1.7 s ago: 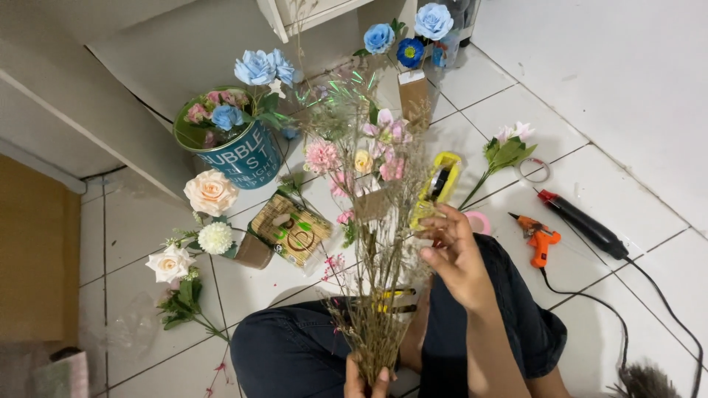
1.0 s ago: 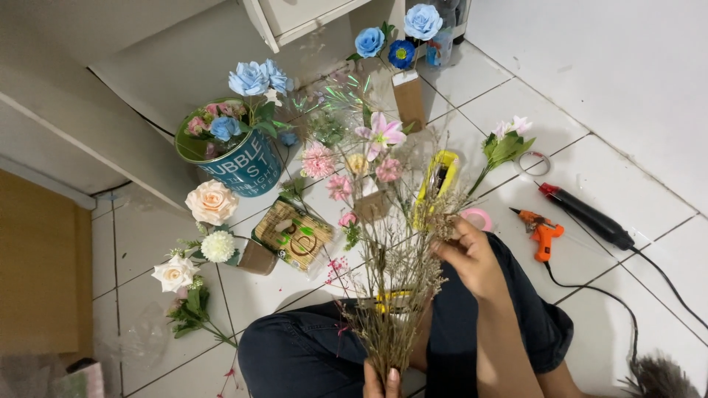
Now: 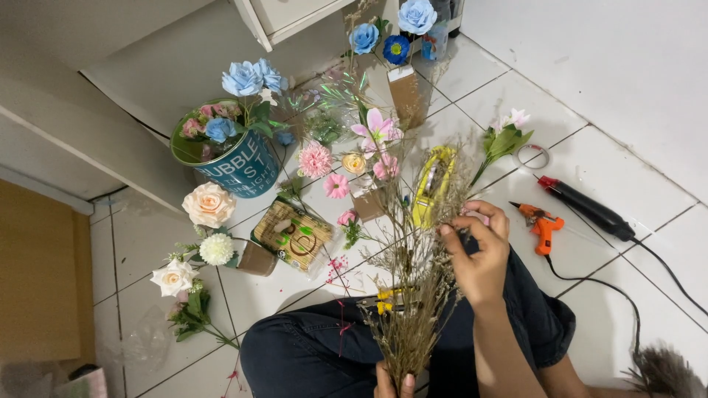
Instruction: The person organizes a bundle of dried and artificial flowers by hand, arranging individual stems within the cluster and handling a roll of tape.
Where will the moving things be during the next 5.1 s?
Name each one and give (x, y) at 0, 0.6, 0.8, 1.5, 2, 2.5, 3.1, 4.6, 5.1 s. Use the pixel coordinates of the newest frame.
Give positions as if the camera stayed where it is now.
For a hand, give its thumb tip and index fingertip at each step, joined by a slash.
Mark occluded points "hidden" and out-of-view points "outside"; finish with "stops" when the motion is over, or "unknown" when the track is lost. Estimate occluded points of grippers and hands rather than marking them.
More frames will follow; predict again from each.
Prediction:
bundle of dried flower stems: (412, 285) (397, 283) (397, 284) (402, 282) (401, 283) (401, 284) (398, 283) (389, 280) (377, 280)
left hand: (408, 369)/(397, 361) (400, 365)/(392, 361) (399, 365)/(392, 360) (403, 366)/(394, 360) (404, 366)/(396, 361) (403, 365)/(396, 363) (403, 365)/(394, 362) (394, 365)/(373, 352) (388, 364)/(365, 355)
right hand: (445, 227)/(450, 224) (457, 228)/(452, 231) (447, 233)/(449, 239) (431, 231)/(435, 223) (437, 232)/(441, 229) (436, 233)/(445, 233) (425, 232)/(424, 232) (441, 227)/(456, 242) (454, 230)/(459, 248)

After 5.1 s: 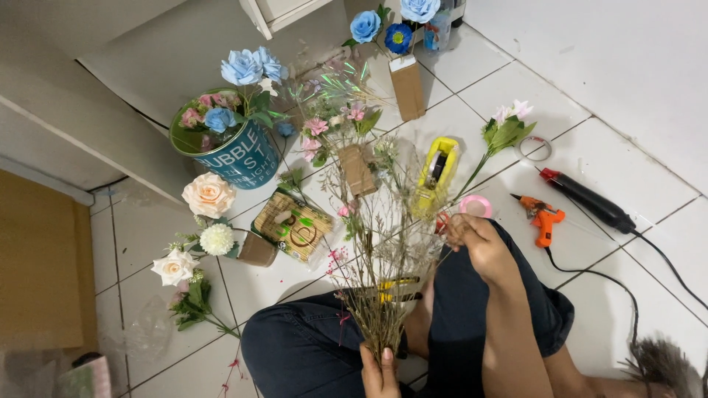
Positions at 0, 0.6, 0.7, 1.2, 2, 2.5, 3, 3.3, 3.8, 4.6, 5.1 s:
bundle of dried flower stems: (378, 271) (356, 275) (357, 276) (352, 275) (366, 277) (368, 274) (361, 263) (357, 260) (358, 258) (382, 257) (371, 257)
left hand: (389, 353)/(365, 344) (373, 354)/(351, 351) (374, 355)/(353, 348) (372, 353)/(354, 345) (380, 355)/(362, 346) (387, 353)/(363, 343) (380, 337)/(377, 327) (388, 338)/(384, 332) (391, 339)/(383, 327) (404, 343)/(392, 332) (397, 340)/(388, 330)
right hand: (456, 221)/(461, 239) (455, 220)/(448, 229) (443, 221)/(438, 231) (442, 218)/(432, 220) (392, 240)/(392, 238) (400, 237)/(419, 254) (409, 245)/(407, 250) (384, 276)/(387, 278) (411, 242)/(414, 224) (401, 249)/(402, 245) (400, 249)/(401, 249)

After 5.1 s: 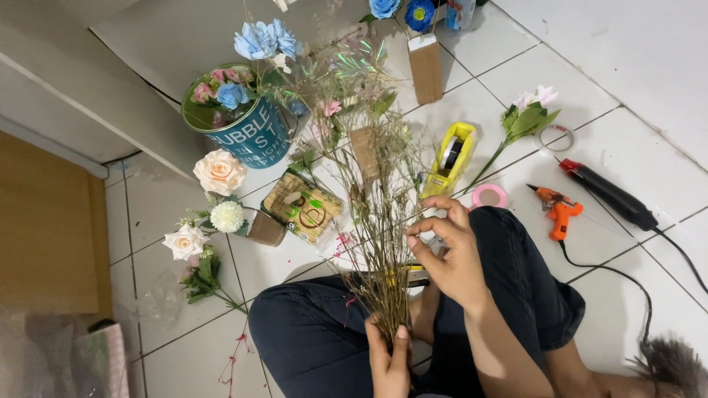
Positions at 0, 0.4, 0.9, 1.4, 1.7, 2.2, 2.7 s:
right hand: (410, 236)/(411, 236) (404, 239)/(408, 238) (402, 235)/(400, 226) (403, 238)/(405, 238) (410, 231)/(408, 225) (395, 256)/(393, 253) (442, 219)/(438, 211)

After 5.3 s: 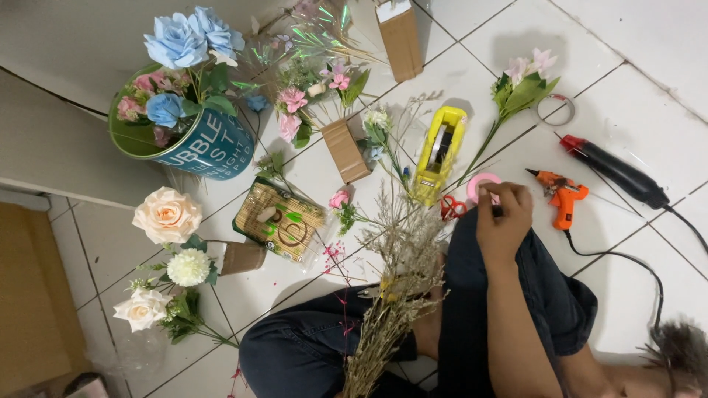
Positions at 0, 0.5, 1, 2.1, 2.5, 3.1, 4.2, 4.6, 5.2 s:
right hand: (488, 189)/(483, 189) (491, 191)/(482, 190) (459, 203)/(458, 196) (369, 261)/(363, 238) (369, 266)/(361, 254) (376, 254)/(376, 247) (358, 276)/(351, 266) (354, 281)/(358, 278) (354, 289)/(357, 292)

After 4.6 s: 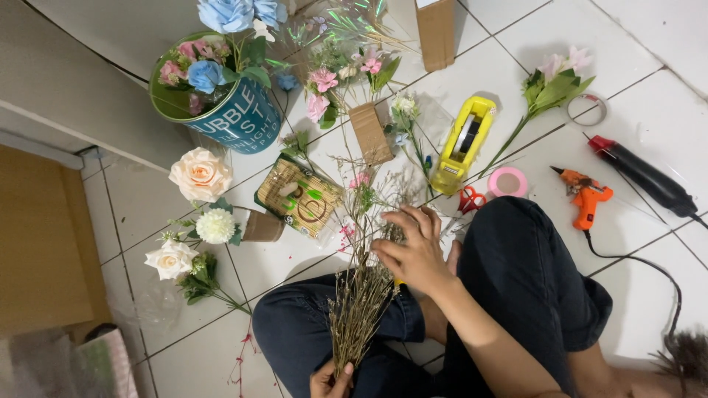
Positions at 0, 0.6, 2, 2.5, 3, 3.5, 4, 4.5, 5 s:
bundle of dried flower stems: (363, 274) (375, 277) (344, 274) (338, 277) (339, 278) (338, 282) (376, 258) (398, 265) (384, 263)
left hand: (351, 364)/(354, 370) (352, 365)/(354, 382) (332, 363)/(340, 386) (330, 362)/(338, 386) (331, 359)/(338, 385) (334, 357)/(338, 384) (372, 339)/(383, 366) (393, 343)/(405, 372) (378, 341)/(405, 357)
right hand: (374, 254)/(378, 252) (375, 259)/(378, 262) (518, 193)/(516, 191) (475, 196)/(476, 192) (373, 260)/(374, 258) (374, 261)/(375, 263) (430, 246)/(426, 244) (409, 264)/(412, 264) (417, 271)/(418, 270)

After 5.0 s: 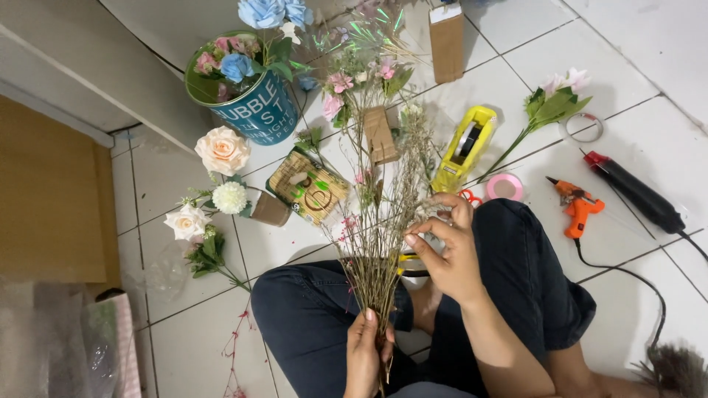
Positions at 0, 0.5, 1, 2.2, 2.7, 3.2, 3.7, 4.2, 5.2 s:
bundle of dried flower stems: (381, 232) (363, 233) (363, 235) (344, 239) (346, 238) (360, 241) (365, 240) (353, 239) (359, 242)
left hand: (368, 308)/(392, 325) (363, 315)/(380, 334) (366, 318)/(384, 337) (372, 321)/(370, 317) (367, 326)/(368, 320) (374, 324)/(381, 335) (370, 317)/(385, 324) (362, 318)/(371, 327) (372, 322)/(377, 319)
right hand: (408, 235)/(409, 236) (416, 229)/(413, 213) (383, 255)/(390, 260) (391, 251)/(404, 231) (389, 248)/(386, 249) (399, 245)/(388, 240) (401, 233)/(414, 244) (397, 237)/(415, 245) (415, 234)/(432, 212)

